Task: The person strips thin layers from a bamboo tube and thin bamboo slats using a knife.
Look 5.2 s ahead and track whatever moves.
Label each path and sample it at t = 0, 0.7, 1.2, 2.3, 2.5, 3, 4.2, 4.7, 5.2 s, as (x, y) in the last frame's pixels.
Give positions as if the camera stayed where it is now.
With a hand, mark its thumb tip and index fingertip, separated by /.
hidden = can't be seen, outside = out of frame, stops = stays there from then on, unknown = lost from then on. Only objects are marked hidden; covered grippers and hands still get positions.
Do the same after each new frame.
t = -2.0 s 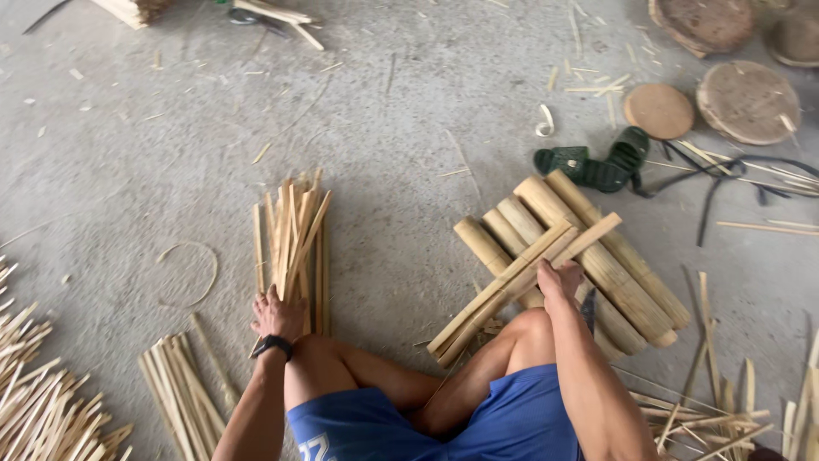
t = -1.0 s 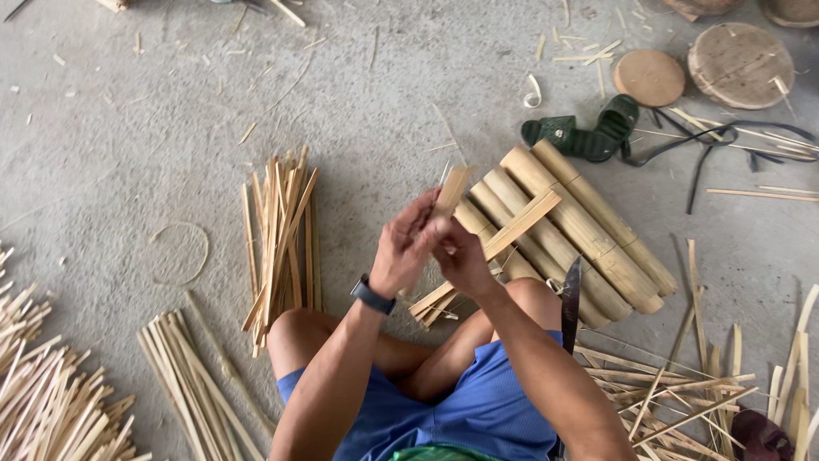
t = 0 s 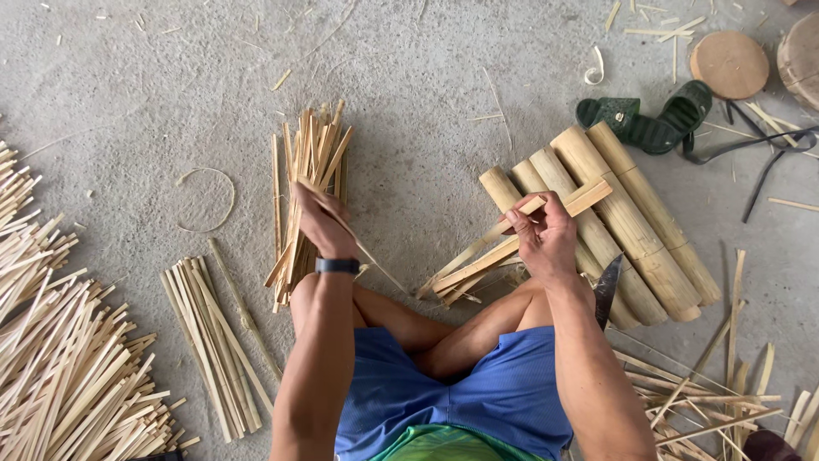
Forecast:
flat bamboo slat: (348, 234) (449, 179) (394, 196) hidden hidden hidden hidden hidden hidden
flat bamboo slat: (504, 250) (504, 250) (504, 250) (461, 229) (440, 241) (419, 207) hidden hidden hidden
flat bamboo slat: (507, 254) (507, 254) (507, 254) (507, 254) (507, 254) (507, 254) (507, 254) (443, 177) (479, 194)
left hand: (296, 189)/(327, 201) (421, 207)/(421, 209) (378, 209)/(380, 206) (471, 189)/(485, 183) (447, 206)/(452, 202) (389, 170)/(403, 180) (392, 236)/(375, 215) (412, 250)/(414, 241) (441, 224)/(448, 217)
right hand: (513, 211)/(519, 209) (523, 213)/(528, 206) (563, 216)/(576, 220) (468, 220)/(464, 213) (459, 227)/(461, 206) (432, 211)/(431, 207) (483, 268)/(482, 262) (481, 250)/(483, 243) (482, 197)/(486, 188)

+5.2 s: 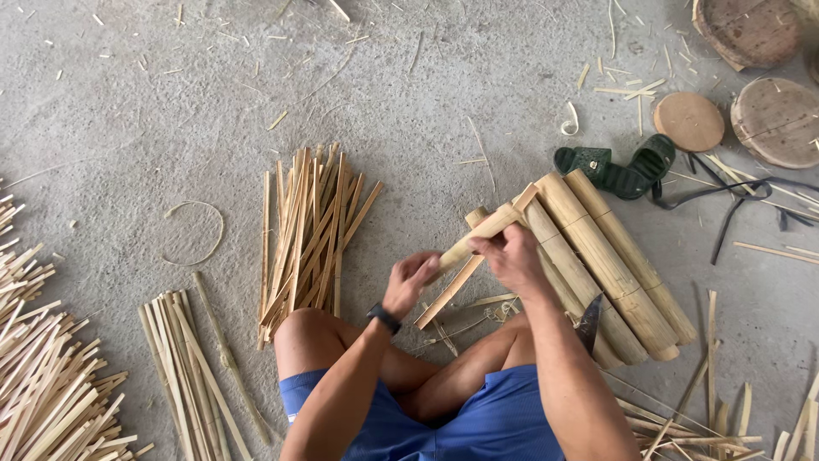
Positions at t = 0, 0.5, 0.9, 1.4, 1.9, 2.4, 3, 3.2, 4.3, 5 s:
flat bamboo slat: (468, 243) (384, 244) (352, 243) (387, 211) hidden hidden hidden hidden hidden hidden
flat bamboo slat: (473, 261) (473, 261) (473, 261) (473, 261) (480, 255) (439, 237) (442, 301) (465, 289) (550, 268) (474, 277)
left hand: (433, 263)/(439, 255) (370, 201)/(379, 207) (328, 199)/(350, 217) (364, 246)/(368, 244) (388, 278)/(371, 255) (430, 219)/(435, 239) (351, 205)/(356, 216) (316, 213)/(337, 222) (463, 284)/(469, 279) (456, 290)/(461, 287)
right hand: (471, 238)/(476, 230) (446, 256)/(455, 257) (494, 257)/(501, 260) (476, 267)/(486, 254) (463, 276)/(462, 278) (465, 246)/(459, 228) (488, 249)/(487, 248) (512, 252)/(516, 246) (595, 236)/(601, 226) (515, 274)/(514, 289)

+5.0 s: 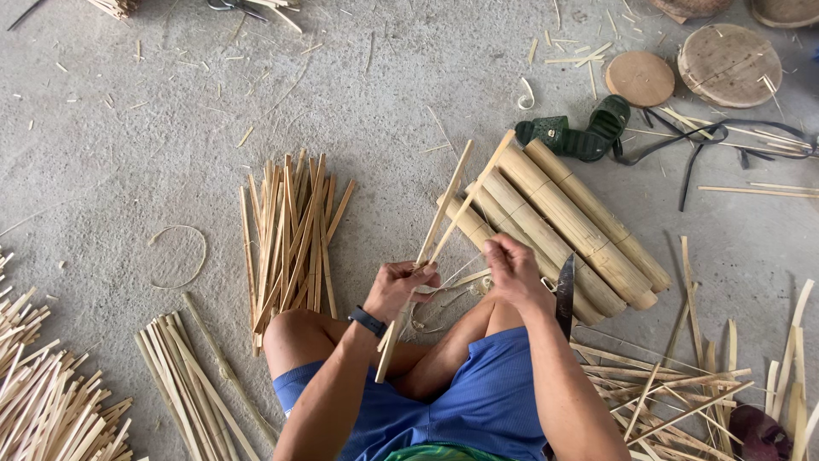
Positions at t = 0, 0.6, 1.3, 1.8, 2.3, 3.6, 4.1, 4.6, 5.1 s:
dark-bladed knife: (564, 307) (572, 326) (636, 393) (655, 370) (577, 308) (457, 307) (437, 299) (440, 303) (452, 295)
bamboo tube: (485, 237) (485, 237) (514, 244) (454, 179) (394, 220) (401, 271) (385, 329) (397, 319) (412, 302)
flat bamboo slat: (427, 250) (296, 208) hidden hidden hidden hidden hidden hidden hidden
left hand: (428, 273)/(434, 270) (292, 243)/(282, 239) (495, 254)/(512, 238) (415, 208)/(418, 179) (405, 215)/(394, 204) (412, 259)/(403, 223) (366, 252)/(375, 200) (448, 233)/(443, 195) (413, 252)/(413, 238)
right hand: (481, 249)/(483, 263) (576, 320)/(601, 323) (634, 394)/(625, 400) (645, 378)/(636, 382) (574, 339)/(565, 350) (437, 329)/(445, 256) (416, 309)/(432, 232) (423, 309)/(432, 244) (439, 306)/(444, 232)

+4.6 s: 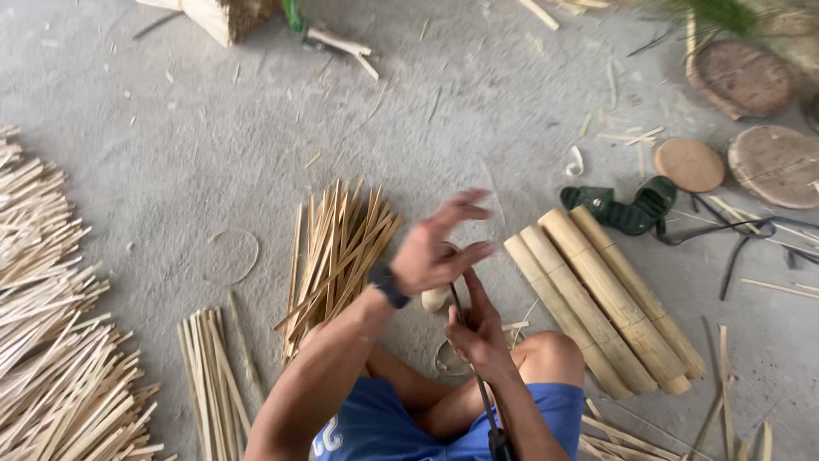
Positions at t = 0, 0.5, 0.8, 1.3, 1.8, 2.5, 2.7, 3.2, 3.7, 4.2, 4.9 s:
dark-bladed knife: (466, 330) (480, 323) (505, 343) (463, 319) (456, 318) (460, 315) (456, 312) (480, 322) (457, 316) (475, 384) (481, 330)
bamboo tube: (438, 293) (453, 266) (436, 245) (445, 266) (441, 268) (443, 288) (442, 267) (444, 262) (445, 267) (432, 253) (436, 254)
left hand: (485, 255)/(485, 220) (449, 272)/(451, 258) (425, 237)/(433, 220) (445, 287)/(443, 272) (439, 289)/(440, 273) (501, 268)/(506, 239) (439, 284)/(443, 263) (444, 277)/(440, 265) (443, 288)/(445, 273) (539, 318)/(548, 271) (435, 265)/(434, 257)
right hand: (449, 328)/(467, 270) (466, 325)/(480, 258) (489, 364)/(500, 291) (446, 323)/(473, 264) (443, 320)/(470, 254) (450, 319)/(462, 262) (449, 316)/(468, 254) (467, 327)/(486, 259) (451, 328)/(473, 258) (450, 329)/(452, 311) (468, 343)/(486, 271)

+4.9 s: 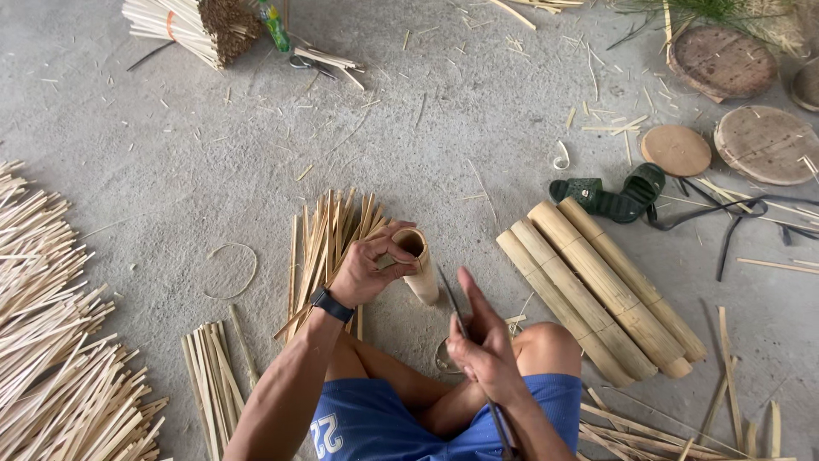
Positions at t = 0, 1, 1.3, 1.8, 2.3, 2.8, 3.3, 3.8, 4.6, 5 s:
dark-bladed knife: (465, 333) (435, 322) (449, 322) (463, 327) (434, 323) (433, 322) (442, 320) (435, 323) (465, 400) (443, 315)
bamboo tube: (416, 264) (419, 283) (417, 276) (413, 263) (419, 276) (420, 282) (425, 275) stops
left hand: (416, 274)/(414, 267) (420, 260)/(418, 253) (486, 279)/(488, 251) (410, 274)/(409, 264) (421, 299)/(418, 286) (425, 260)/(418, 253) (422, 294)/(425, 278) (420, 301)/(423, 287) (503, 299)/(503, 259) (422, 296)/(421, 275)
right hand: (452, 346)/(465, 275) (431, 340)/(444, 279) (441, 333)/(444, 278) (450, 340)/(464, 270) (429, 333)/(446, 264) (426, 336)/(446, 272) (438, 329)/(455, 264) (431, 331)/(451, 264) (429, 336)/(442, 292) (438, 324)/(454, 263)

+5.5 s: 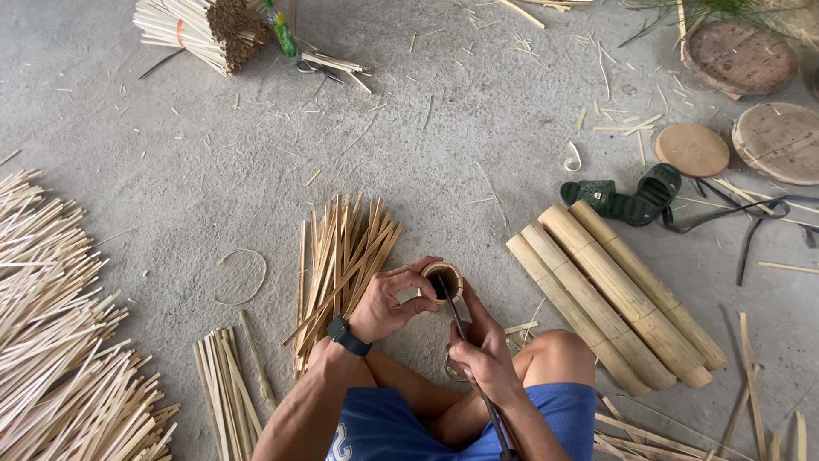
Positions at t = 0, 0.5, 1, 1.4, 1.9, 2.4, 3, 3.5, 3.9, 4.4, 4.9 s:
dark-bladed knife: (462, 336) (442, 326) (436, 331) (474, 408) (438, 329) (446, 338) (431, 331) (450, 337) (455, 326) (459, 334) (440, 325)
bamboo tube: (440, 284) (426, 281) (422, 282) (422, 282) (422, 282) (416, 285) (416, 282) (413, 270) (431, 278) (427, 285) (426, 278)
left hand: (433, 310)/(430, 297) (427, 303)/(426, 292) (420, 306)/(423, 293) (497, 298)/(500, 262) (419, 304)/(418, 294) (419, 300)/(416, 294) (418, 306)/(415, 295) (501, 296)/(501, 268) (428, 294)/(426, 283) (431, 297)/(430, 289) (421, 298)/(427, 288)
right hand: (453, 350)/(462, 279) (437, 337)/(457, 271) (434, 343)/(451, 272) (433, 342)/(443, 297) (434, 340)/(447, 273) (430, 346)/(451, 278) (426, 344)/(445, 271) (435, 348)/(434, 305) (440, 329)/(462, 266) (447, 340)/(461, 270) (440, 339)/(457, 267)

